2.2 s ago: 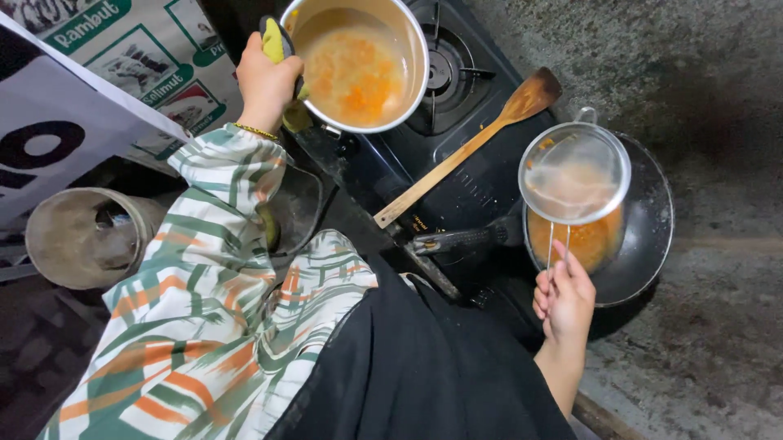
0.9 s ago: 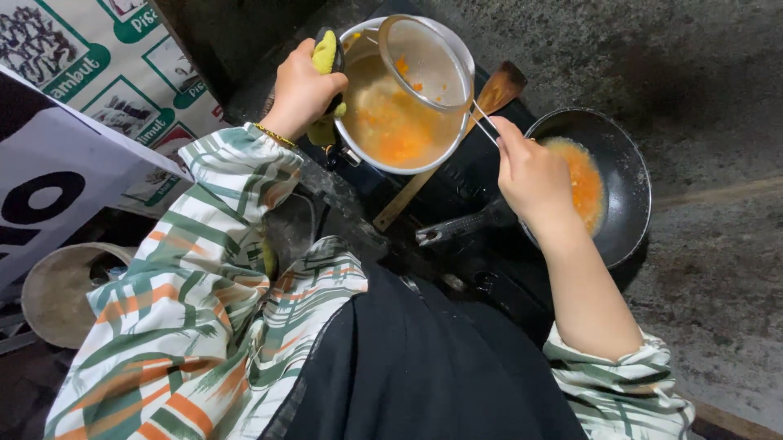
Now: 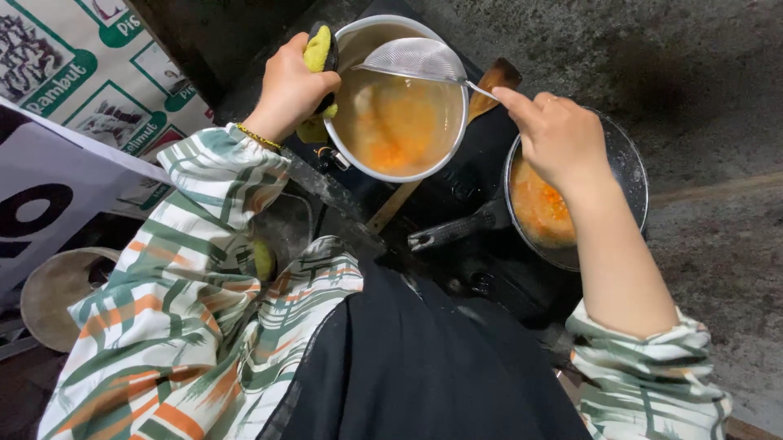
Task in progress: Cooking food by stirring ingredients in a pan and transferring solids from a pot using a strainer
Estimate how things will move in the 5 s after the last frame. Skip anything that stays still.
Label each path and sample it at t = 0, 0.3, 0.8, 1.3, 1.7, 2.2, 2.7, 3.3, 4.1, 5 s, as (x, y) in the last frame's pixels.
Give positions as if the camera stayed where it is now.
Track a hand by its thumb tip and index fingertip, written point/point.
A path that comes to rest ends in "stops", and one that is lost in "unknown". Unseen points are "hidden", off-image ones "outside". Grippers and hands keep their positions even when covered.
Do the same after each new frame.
metal pot: (394, 98) (396, 104) (397, 116) (400, 115) (401, 105) (407, 99) (431, 114) (425, 101) (426, 105) (443, 123)
metal mesh strainer: (414, 62) (413, 75) (415, 123) (398, 134) (414, 121) (467, 89) (512, 92) (632, 150) (627, 214) (496, 121)
yellow and dark gray cloth: (319, 61) (324, 63) (335, 67) (336, 72) (333, 65) (336, 66) (369, 76) (365, 69) (365, 71) (386, 72)
left hand: (335, 82)/(306, 67) (337, 85)/(312, 68) (342, 89)/(324, 71) (347, 92)/(325, 75) (347, 87)/(316, 69) (349, 85)/(325, 72) (381, 94)/(362, 83) (377, 89)/(357, 74) (377, 89)/(356, 76) (396, 95)/(375, 76)
right hand: (523, 121)/(499, 93) (535, 108)/(502, 87) (520, 126)/(493, 117) (491, 152)/(472, 149) (504, 152)/(486, 157) (549, 155)/(527, 155) (571, 174)/(550, 172) (630, 242)/(624, 241) (622, 294)/(621, 291) (558, 214)/(558, 214)

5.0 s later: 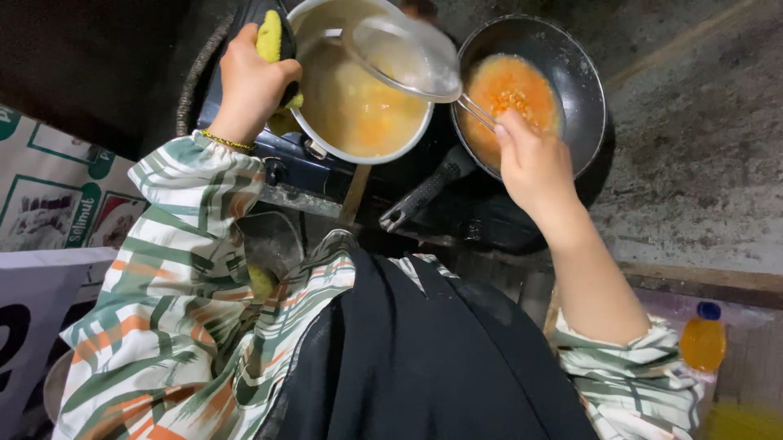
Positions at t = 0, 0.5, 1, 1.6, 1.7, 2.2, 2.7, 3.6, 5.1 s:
metal pot: (357, 81) (364, 111) (368, 120) (358, 98) (356, 98) (335, 79) (328, 59) (342, 74) (362, 103)
metal mesh strainer: (406, 59) (380, 78) (384, 125) (360, 117) (359, 116) (397, 59) (562, 62) (573, 52) (366, 127)
yellow and dark gray cloth: (275, 49) (294, 59) (301, 61) (283, 64) (281, 66) (263, 59) (245, 50) (264, 52) (288, 67)
left hand: (297, 69)/(265, 58) (307, 86)/(289, 68) (312, 91)/(286, 70) (302, 88)/(270, 78) (301, 89)/(270, 79) (285, 79)/(257, 71) (269, 66)/(242, 59) (286, 69)/(253, 61) (307, 91)/(275, 79)
right hand: (501, 132)/(501, 132) (504, 104)/(492, 96) (499, 111)/(491, 103) (446, 147)/(451, 157) (444, 146)/(452, 160) (484, 119)/(483, 134) (582, 145)/(578, 151) (596, 148)/(593, 167) (458, 143)/(459, 147)

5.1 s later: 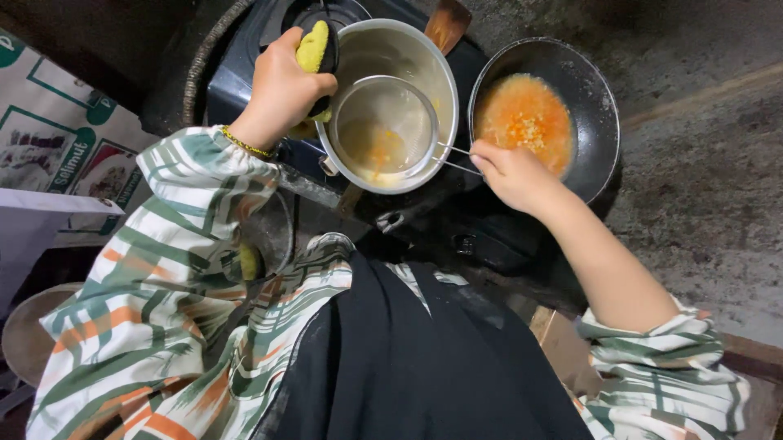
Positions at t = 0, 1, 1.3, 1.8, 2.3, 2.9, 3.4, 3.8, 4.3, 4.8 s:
metal pot: (385, 105) (369, 66) (365, 68) (370, 75) (385, 103) (387, 153) (377, 93) (366, 74) (368, 60) (362, 57)
metal mesh strainer: (384, 130) (654, 68) (590, 104) (611, 108) (430, 78) (409, 138) (374, 114) (403, 80) (714, 70) (596, 118)
yellow and dark gray cloth: (316, 56) (285, 30) (283, 35) (286, 34) (307, 45) (336, 81) (301, 44) (291, 41) (284, 33) (277, 33)
left hand: (331, 84)/(300, 66) (308, 54)/(276, 42) (306, 57)/(270, 45) (309, 54)/(282, 32) (325, 72)/(301, 47) (339, 116)/(315, 87) (320, 74)/(281, 54) (314, 66)/(279, 54) (306, 53)/(274, 42) (300, 54)/(267, 44)
right hand: (475, 161)/(475, 165) (641, 170)/(626, 182) (597, 189)/(592, 197) (607, 197)/(600, 205) (543, 147)/(536, 147) (549, 141)/(527, 139) (463, 158)/(467, 166) (481, 148)/(482, 164) (658, 187)/(643, 196) (592, 202)/(591, 208)

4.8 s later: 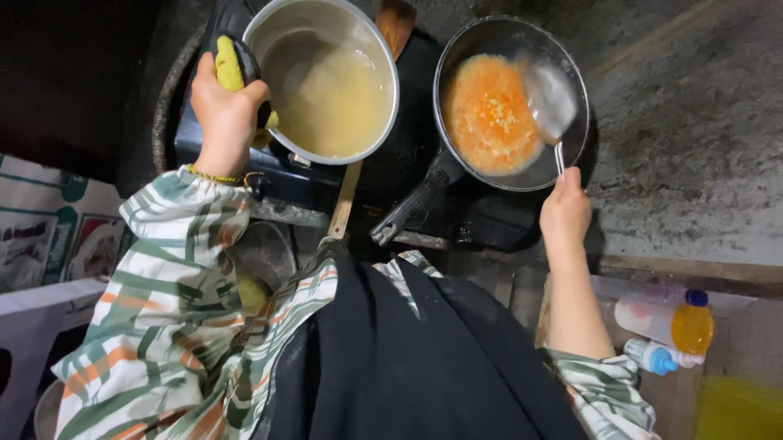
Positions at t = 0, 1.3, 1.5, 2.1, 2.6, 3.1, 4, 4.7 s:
metal pot: (321, 81) (358, 130) (355, 123) (338, 109) (333, 99) (322, 98) (271, 69) (277, 47)
metal mesh strainer: (551, 100) (373, 128) (362, 143) (375, 101) (549, 87) (583, 105) (562, 120) (555, 126)
yellow and dark gray cloth: (237, 72) (283, 83) (277, 86) (262, 89) (250, 79) (240, 85) (205, 92) (224, 82)
left hand: (262, 87)/(230, 83) (300, 116)/(270, 92) (297, 113)/(260, 96) (284, 110)/(248, 101) (276, 98)/(239, 88) (268, 103)/(241, 87) (226, 95)/(205, 80) (248, 65)/(216, 58)
right hand: (562, 179)/(563, 184) (499, 109)/(486, 105) (472, 141)/(459, 148) (460, 152)/(464, 166) (583, 166)/(579, 166) (580, 187)/(579, 193) (568, 205)/(562, 210) (567, 204)/(564, 209)

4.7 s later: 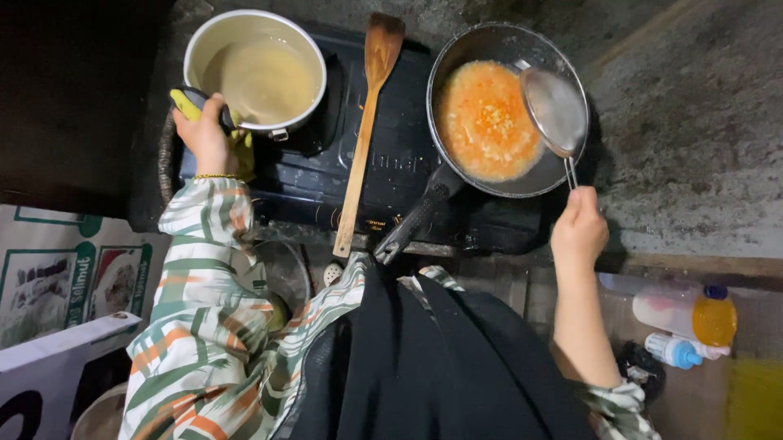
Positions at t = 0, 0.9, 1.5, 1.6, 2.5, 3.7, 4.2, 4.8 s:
metal mesh strainer: (554, 112) (269, 90) (266, 83) stops
yellow and dark gray cloth: (208, 116) (132, 266) (133, 380) (160, 404) (309, 439) outside outside outside
wooden spatula: (365, 134) (365, 134) (365, 134) (365, 134) (365, 134) (365, 134) (365, 134) (365, 114)
left hand: (228, 95)/(197, 94) (141, 222)/(133, 213) (175, 300)/(154, 290) (208, 315)/(196, 305) (331, 401)/(306, 385) outside unknown
right hand: (577, 193)/(574, 197) (304, 130)/(302, 135) (388, 257)/(362, 255) (409, 285)/(394, 287) (393, 293)/(387, 277) unknown

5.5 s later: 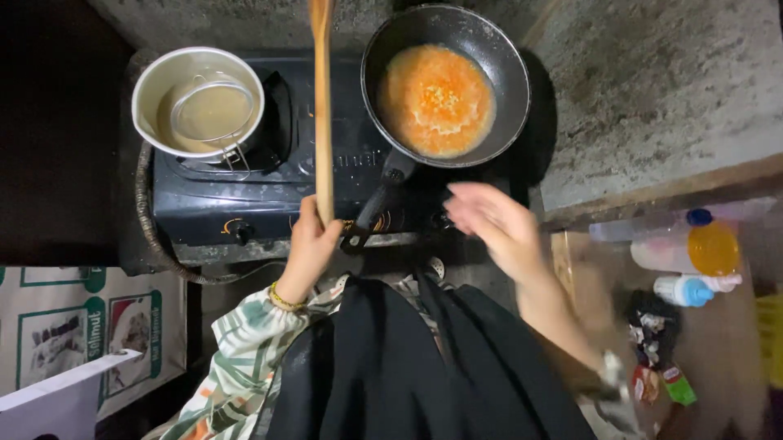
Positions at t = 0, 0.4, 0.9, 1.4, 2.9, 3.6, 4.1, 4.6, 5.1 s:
wooden spatula: (323, 116) (467, 124) (542, 159) (538, 158) (571, 128) (623, 150) (625, 154) (638, 132) (664, 88)
left hand: (340, 224)/(325, 202) (401, 243)/(394, 215) (375, 249)/(357, 204) (370, 247)/(359, 205) (371, 234)/(357, 203) stops
right hand: (467, 215)/(460, 190) (461, 160)/(466, 145) (522, 158)/(524, 157) (514, 157)/(520, 162) (542, 131)/(545, 133) (561, 149)/(563, 136) (576, 150)/(572, 136) (587, 135)/(593, 148) (635, 99)/(649, 109)

